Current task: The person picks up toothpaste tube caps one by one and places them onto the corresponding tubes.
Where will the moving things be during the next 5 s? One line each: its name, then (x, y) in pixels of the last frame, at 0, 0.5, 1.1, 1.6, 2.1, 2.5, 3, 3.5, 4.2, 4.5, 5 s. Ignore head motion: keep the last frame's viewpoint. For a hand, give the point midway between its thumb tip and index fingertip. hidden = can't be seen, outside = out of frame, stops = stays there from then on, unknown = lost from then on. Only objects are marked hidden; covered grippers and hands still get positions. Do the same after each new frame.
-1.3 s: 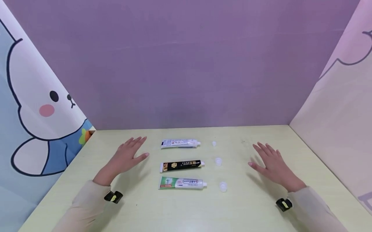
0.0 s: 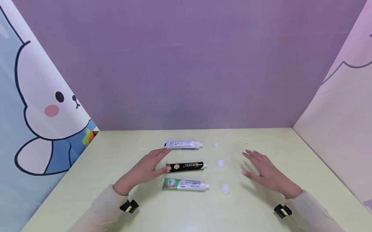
left hand: (169, 159) (174, 163) (177, 167) (179, 170) (184, 175) (186, 178) (186, 184) (184, 187) stops
right hand: (242, 163) (237, 172) (231, 174) (228, 175) (224, 180) (224, 184) (224, 186) (224, 189) stops

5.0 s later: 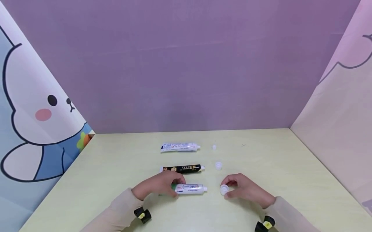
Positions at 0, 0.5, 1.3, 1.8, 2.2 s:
green and white toothpaste tube: (183, 189) (185, 188) (185, 175) (186, 171) (188, 170)
white toothpaste cap: (224, 189) (225, 188) (225, 180) (222, 171) (220, 169)
left hand: (180, 193) (180, 190) (182, 178) (183, 174) (185, 174)
right hand: (223, 193) (223, 191) (223, 182) (220, 174) (218, 170)

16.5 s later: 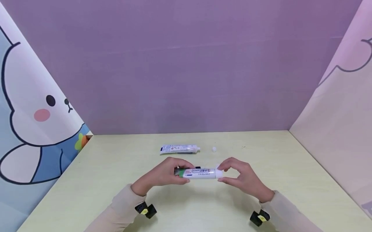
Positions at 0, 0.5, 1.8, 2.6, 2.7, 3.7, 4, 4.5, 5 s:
green and white toothpaste tube: (192, 173) (192, 174) (191, 185) (191, 191) stops
white toothpaste cap: (219, 173) (219, 174) (217, 185) (216, 193) (216, 194) (214, 194) stops
left hand: (191, 177) (191, 178) (189, 188) (189, 195) stops
right hand: (218, 177) (219, 177) (223, 168) (221, 167) stops

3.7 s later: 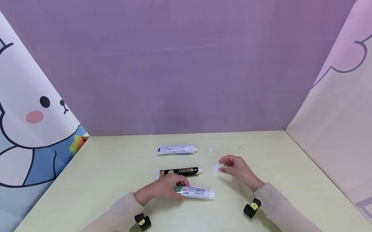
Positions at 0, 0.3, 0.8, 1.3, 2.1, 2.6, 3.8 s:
left hand: (184, 195) (184, 196) (183, 197) (183, 197) (183, 198) (183, 198) (181, 187)

